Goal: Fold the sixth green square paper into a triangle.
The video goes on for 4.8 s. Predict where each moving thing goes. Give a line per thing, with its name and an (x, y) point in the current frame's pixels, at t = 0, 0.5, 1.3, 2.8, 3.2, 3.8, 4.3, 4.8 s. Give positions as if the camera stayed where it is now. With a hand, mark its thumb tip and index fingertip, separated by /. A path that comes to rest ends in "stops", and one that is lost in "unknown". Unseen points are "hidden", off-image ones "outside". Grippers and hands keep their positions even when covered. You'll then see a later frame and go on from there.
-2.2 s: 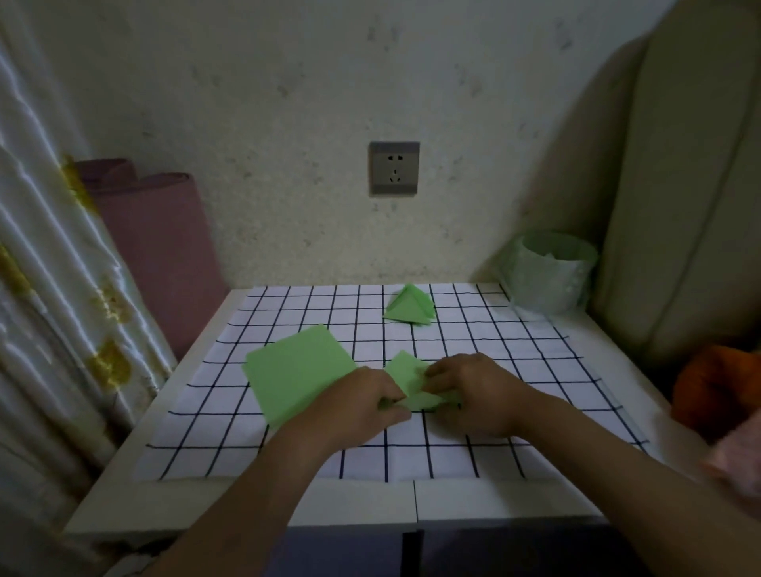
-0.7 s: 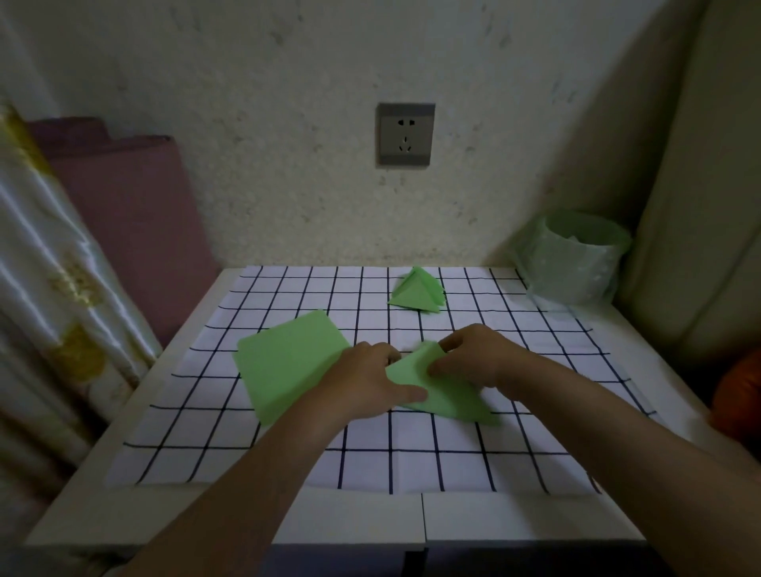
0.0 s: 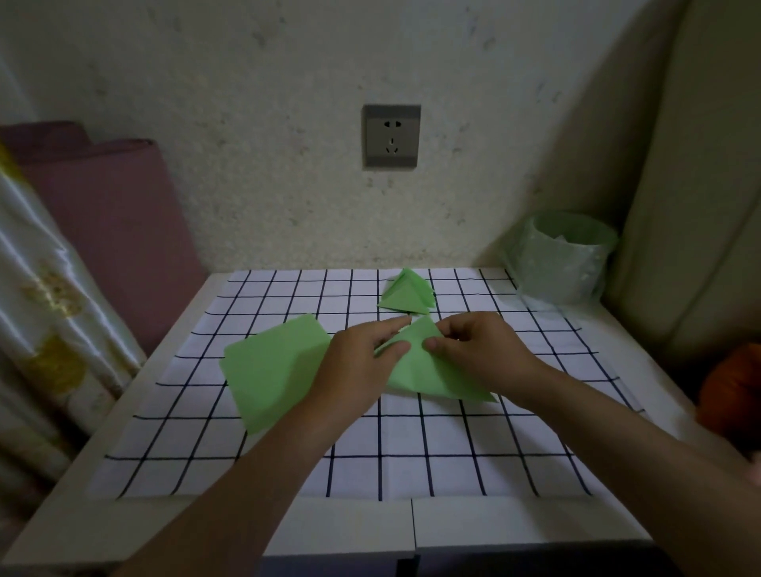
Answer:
green folded paper sheet: (423, 364) (417, 363) (419, 375) (418, 394) (410, 396) (409, 403) (408, 405) (427, 402)
left hand: (406, 341)/(410, 314) (402, 333)/(406, 319) (403, 344)/(409, 336) (412, 435)/(421, 433) (417, 463)/(421, 433) (373, 440)/(382, 416) (352, 421)/(346, 403) (430, 447)/(423, 429)
right hand: (426, 339)/(426, 347) (430, 332)/(414, 328) (428, 340)/(424, 348) (421, 380)/(411, 376) (432, 408)/(435, 402) (439, 438)/(440, 439) (436, 434)/(437, 445) (458, 432)/(461, 434)

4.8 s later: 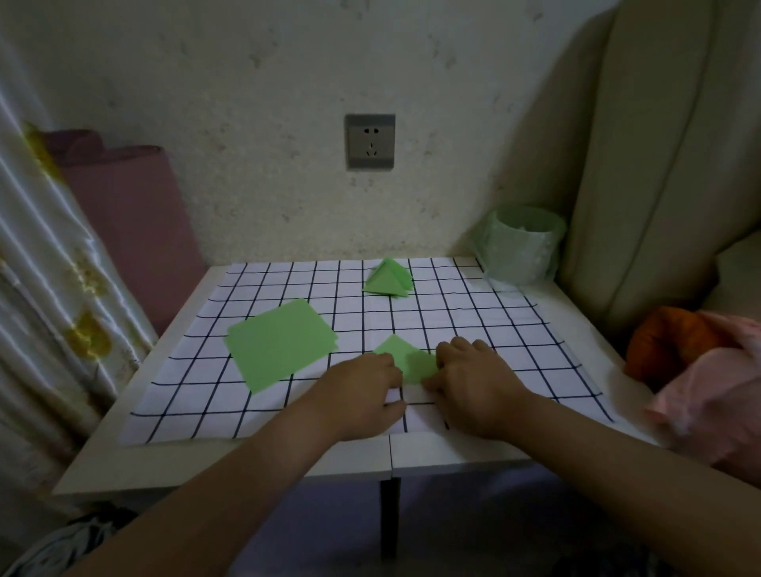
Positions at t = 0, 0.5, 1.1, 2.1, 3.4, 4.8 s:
green folded paper sheet: (402, 362) (411, 363) (396, 360) (373, 309) (392, 329) (408, 368)
left hand: (404, 395)/(399, 384) (405, 388)/(404, 379) (393, 382)/(394, 368) (364, 319)/(370, 303) (373, 310)/(373, 293) (372, 355)/(377, 349)
right hand: (427, 383)/(431, 388) (472, 376)/(477, 380) (416, 376)/(422, 378) (389, 331)/(388, 328) (390, 315)/(393, 316) (393, 354)/(397, 353)

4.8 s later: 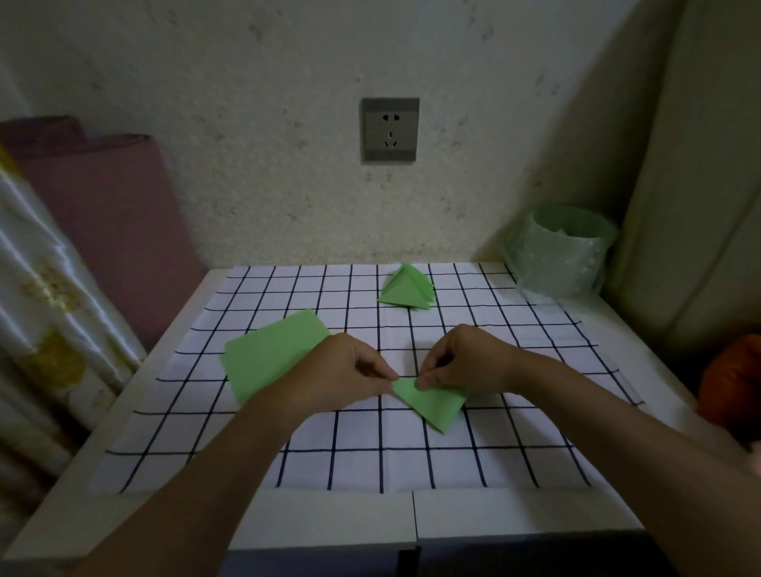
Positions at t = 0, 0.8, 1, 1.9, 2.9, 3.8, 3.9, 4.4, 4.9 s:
green folded paper sheet: (434, 402) (436, 412) (424, 409) (439, 403) (449, 404) (444, 406) (443, 406) (446, 410) (450, 412)
left hand: (390, 384)/(397, 378) (389, 411)/(425, 403) (392, 418)/(418, 414) (405, 431)/(425, 422) (442, 438)/(457, 407) (448, 458)/(460, 421) (445, 462)/(457, 427) (446, 435)/(450, 402) (452, 423)/(454, 404)
right hand: (416, 383)/(420, 382) (415, 384)/(414, 373) (430, 405)/(432, 412) (472, 441)/(438, 423) (497, 398)/(484, 396) (483, 411)/(468, 418) (483, 409)/(471, 418) (483, 402)/(469, 412) (459, 425)/(446, 393)

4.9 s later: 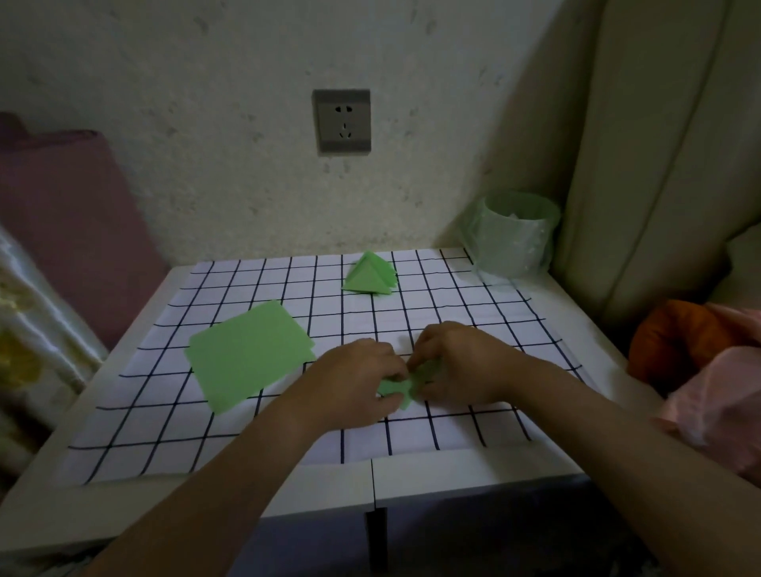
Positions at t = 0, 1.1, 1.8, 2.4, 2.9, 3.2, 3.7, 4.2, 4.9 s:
green folded paper sheet: (407, 385) (378, 322) (387, 313) (393, 316) (389, 316) (387, 321) (386, 323) (375, 332) (382, 335)
left hand: (407, 395)/(410, 378) (358, 318)/(368, 317) (368, 317)/(380, 311) (371, 323)/(376, 303) (368, 320)/(372, 300) (366, 319)/(371, 304) (365, 317)/(370, 307) (355, 319)/(356, 311) (365, 319)/(367, 325)
right hand: (415, 397)/(404, 369) (395, 337)/(381, 314) (394, 313)/(394, 315) (396, 316)/(394, 304) (403, 305)/(394, 299) (405, 294)/(396, 299) (406, 299)/(396, 300) (401, 315)/(396, 321) (397, 325)/(392, 331)

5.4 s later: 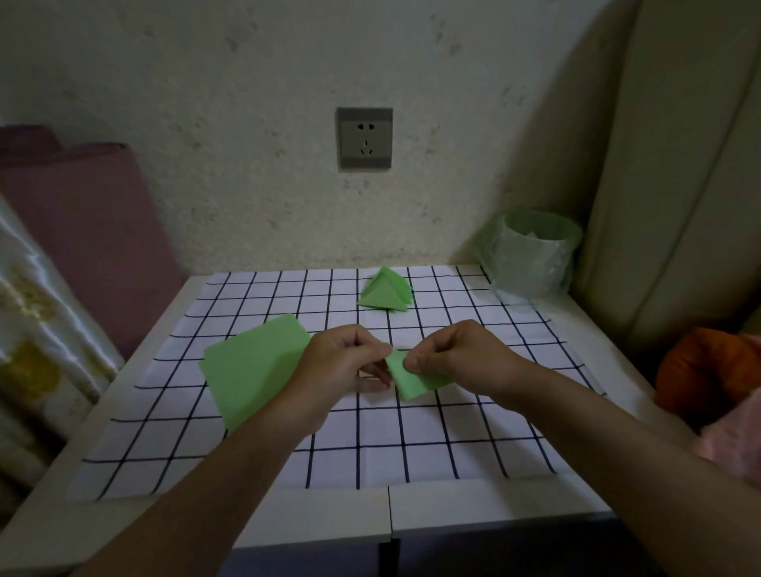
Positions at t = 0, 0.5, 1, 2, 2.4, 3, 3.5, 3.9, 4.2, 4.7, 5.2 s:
green folded paper sheet: (411, 376) (413, 381) (399, 386) (406, 400) (408, 399) (402, 401) (406, 403) (398, 405) (396, 405) (399, 407) (402, 396)
left hand: (388, 349)/(383, 358) (385, 353)/(381, 364) (376, 387)/(370, 400) (390, 405)/(390, 410) (386, 411)/(400, 412) (382, 426)/(406, 408) (387, 424)/(404, 402) (366, 422)/(375, 422) (372, 434)/(389, 404) (388, 401)/(384, 391) (377, 381)/(380, 386)
right hand: (407, 361)/(406, 363) (409, 366)/(409, 372) (410, 376)/(420, 387) (423, 415)/(411, 409) (425, 415)/(417, 421) (405, 408)/(394, 397) (414, 403)/(411, 391) (413, 400)/(407, 390) (409, 392)/(406, 395) (399, 398)/(396, 388) (405, 374)/(400, 378)

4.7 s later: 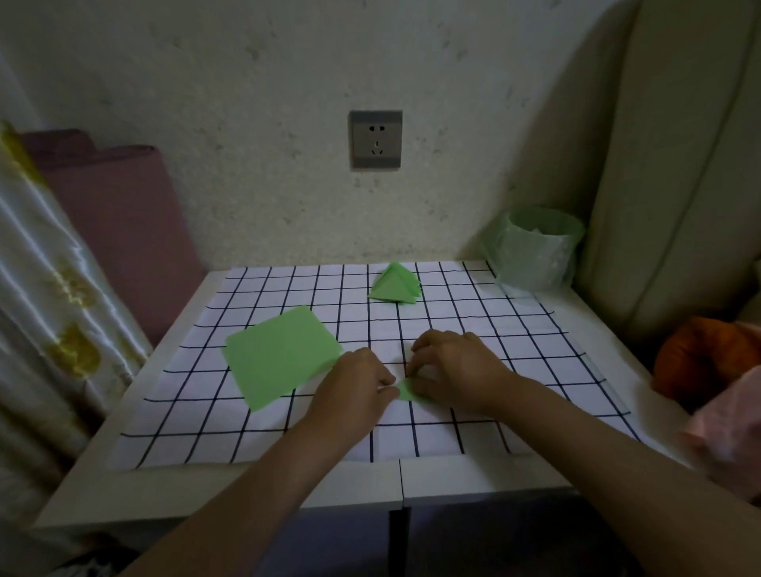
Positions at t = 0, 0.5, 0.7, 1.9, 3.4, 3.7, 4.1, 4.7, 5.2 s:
green folded paper sheet: (408, 390) (411, 378) (417, 384) (404, 376) (422, 369) (407, 370) (405, 372) (365, 353) (401, 378)
left hand: (398, 384)/(394, 376) (388, 365)/(391, 370) (389, 359)/(392, 368) (380, 354)/(386, 359) (390, 366)/(400, 353) (386, 366)/(393, 364) (384, 351)/(384, 364) (338, 337)/(341, 346) (382, 352)/(385, 361)
right hand: (409, 382)/(405, 373) (414, 358)/(410, 362) (402, 354)/(403, 366) (400, 347)/(406, 361) (403, 348)/(397, 357) (403, 327)/(396, 347) (399, 353)/(396, 357) (430, 347)/(433, 358) (394, 355)/(395, 363)

